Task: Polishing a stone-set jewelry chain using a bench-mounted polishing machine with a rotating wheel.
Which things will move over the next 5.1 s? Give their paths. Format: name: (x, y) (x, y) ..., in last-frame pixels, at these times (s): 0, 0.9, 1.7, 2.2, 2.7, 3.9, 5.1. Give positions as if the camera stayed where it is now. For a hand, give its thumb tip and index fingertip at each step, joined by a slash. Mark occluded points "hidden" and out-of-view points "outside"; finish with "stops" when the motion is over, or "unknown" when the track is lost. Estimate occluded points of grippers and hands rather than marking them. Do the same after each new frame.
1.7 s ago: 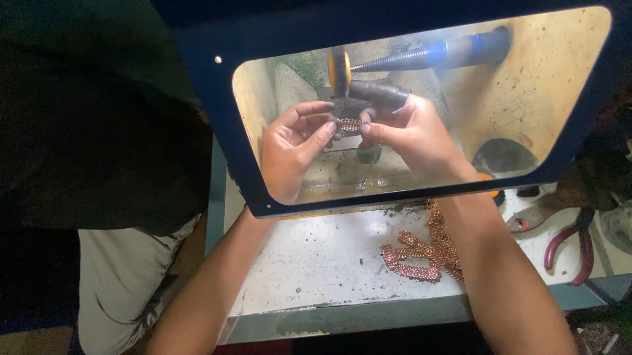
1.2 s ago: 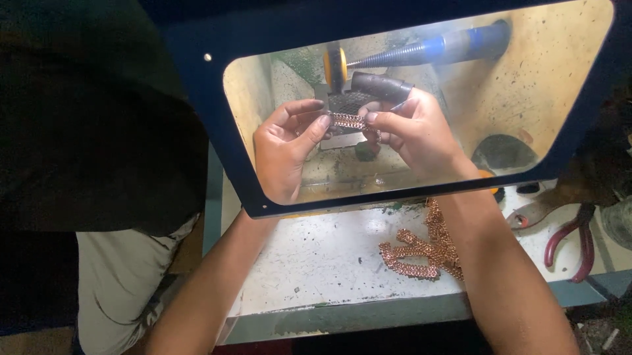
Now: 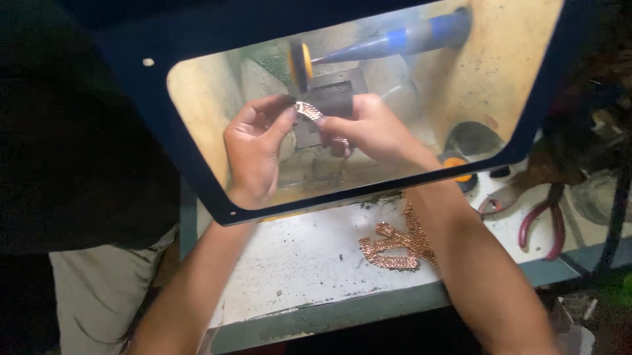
rose-gold link chain: (311, 112) (314, 90) (314, 90) (313, 90) (312, 91) (311, 109) (306, 100)
left hand: (298, 109)/(284, 91) (296, 89)/(284, 83) (291, 95)/(284, 85) (290, 96)/(282, 86) (290, 96)/(282, 85) (289, 109)/(276, 92) (294, 99)/(297, 87)
right hand: (320, 127)/(323, 134) (321, 92)/(344, 106) (320, 94)/(346, 108) (317, 94)/(345, 110) (317, 95)/(343, 110) (325, 112)/(335, 130) (302, 104)/(296, 109)

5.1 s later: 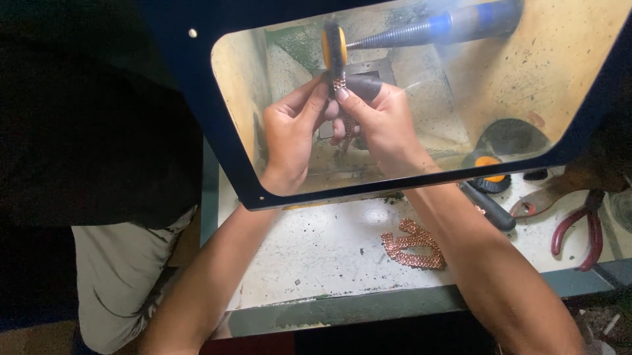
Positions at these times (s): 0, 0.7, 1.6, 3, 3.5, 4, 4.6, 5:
right hand: (336, 90)/(328, 95) (332, 93)/(324, 94) (337, 95)/(327, 89) (326, 94)/(323, 89) (331, 84)/(323, 86) (331, 80)/(332, 100) stops

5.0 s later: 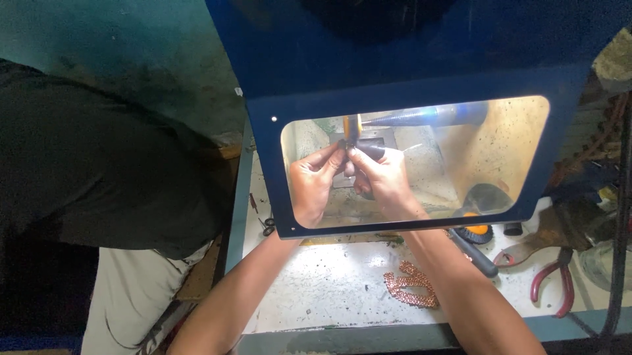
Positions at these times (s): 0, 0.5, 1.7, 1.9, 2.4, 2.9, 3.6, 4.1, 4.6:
left hand: (346, 146)/(342, 138) (352, 171)/(340, 150) (356, 151)/(349, 143) (353, 148)/(348, 140) (349, 146)/(347, 139) (349, 144)/(349, 139) (345, 146)/(343, 141) (350, 145)/(348, 143) (352, 142)/(346, 139)
right hand: (348, 147)/(350, 163) (352, 167)/(345, 170) (350, 159)/(346, 162) (349, 154)/(343, 158) (347, 149)/(343, 163) (348, 156)/(347, 166) (346, 154)/(344, 165) (347, 147)/(341, 162) (347, 142)/(344, 160)

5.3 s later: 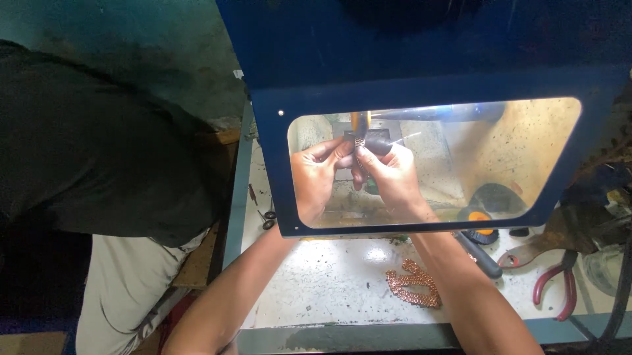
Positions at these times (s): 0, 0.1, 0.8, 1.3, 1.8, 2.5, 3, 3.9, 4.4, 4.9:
rose-gold link chain: (359, 143) (359, 143) (361, 142) (361, 143) (361, 143) (362, 139) (361, 141) (359, 147) (359, 153) (366, 158)
left hand: (353, 138)/(350, 133) (358, 138)/(354, 133) (354, 139)/(352, 134) (355, 140)/(351, 133) (353, 137)/(350, 132) (355, 140)/(348, 132) (354, 140)/(347, 131) (345, 148)/(343, 134) (363, 163)/(357, 149) (360, 159)/(363, 144)
right hand: (354, 146)/(349, 158) (353, 142)/(349, 158) (355, 142)/(349, 154) (356, 144)/(348, 151) (356, 146)/(350, 154) (356, 141)/(355, 163) (356, 143)/(357, 166) (352, 151)/(347, 162) (357, 175)/(359, 176) (371, 165)/(359, 154)

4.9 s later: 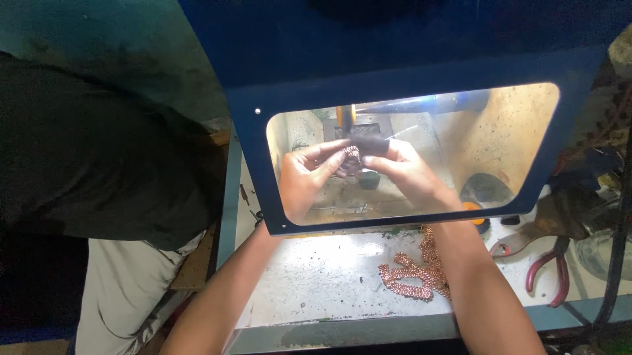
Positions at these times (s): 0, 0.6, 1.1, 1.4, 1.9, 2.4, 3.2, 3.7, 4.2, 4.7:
rose-gold link chain: (352, 153) (357, 134) (349, 132) (347, 131) (355, 145) (353, 135) (347, 132) (345, 134) (342, 134) (343, 143)
left hand: (345, 154)/(348, 138) (337, 130)/(333, 125) (328, 130)/(326, 124) (324, 130)/(323, 126) (334, 141)/(328, 129) (335, 135)/(335, 129) (325, 127)/(326, 122) (324, 133)/(324, 128) (317, 132)/(320, 129) (319, 134)/(325, 131)
right hand: (357, 159)/(346, 150) (365, 133)/(376, 146) (361, 142)/(364, 137) (356, 143)/(356, 137) (342, 149)/(344, 145) (361, 136)/(369, 150) (352, 140)/(362, 150) (354, 139)/(360, 151) (347, 143)/(345, 146) (348, 147)/(358, 164)

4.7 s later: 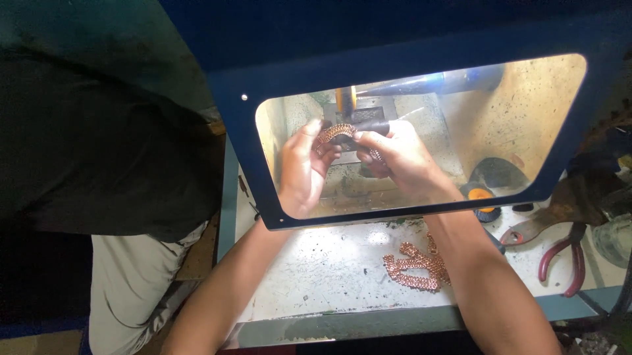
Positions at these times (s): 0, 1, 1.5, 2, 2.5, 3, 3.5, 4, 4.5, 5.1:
rose-gold link chain: (344, 129) (341, 129) (348, 121) (350, 125) (347, 124) (350, 123) (349, 129) (369, 140) (356, 154) (351, 125)
left hand: (318, 121)/(324, 117) (323, 128)/(320, 120) (330, 119)/(327, 113) (344, 129)/(340, 120) (328, 123)/(327, 117) (337, 121)/(337, 116) (336, 135)/(328, 126) (343, 138)/(335, 128) (353, 141)/(352, 133) (342, 119)/(337, 112)
right hand: (349, 134)/(360, 152) (346, 129)/(353, 146) (355, 124)/(362, 132) (356, 133)/(366, 147) (353, 133)/(358, 144) (355, 125)/(365, 140) (357, 124)/(353, 121) (374, 114)/(377, 96) (355, 127)/(346, 123) (354, 126)/(357, 138)

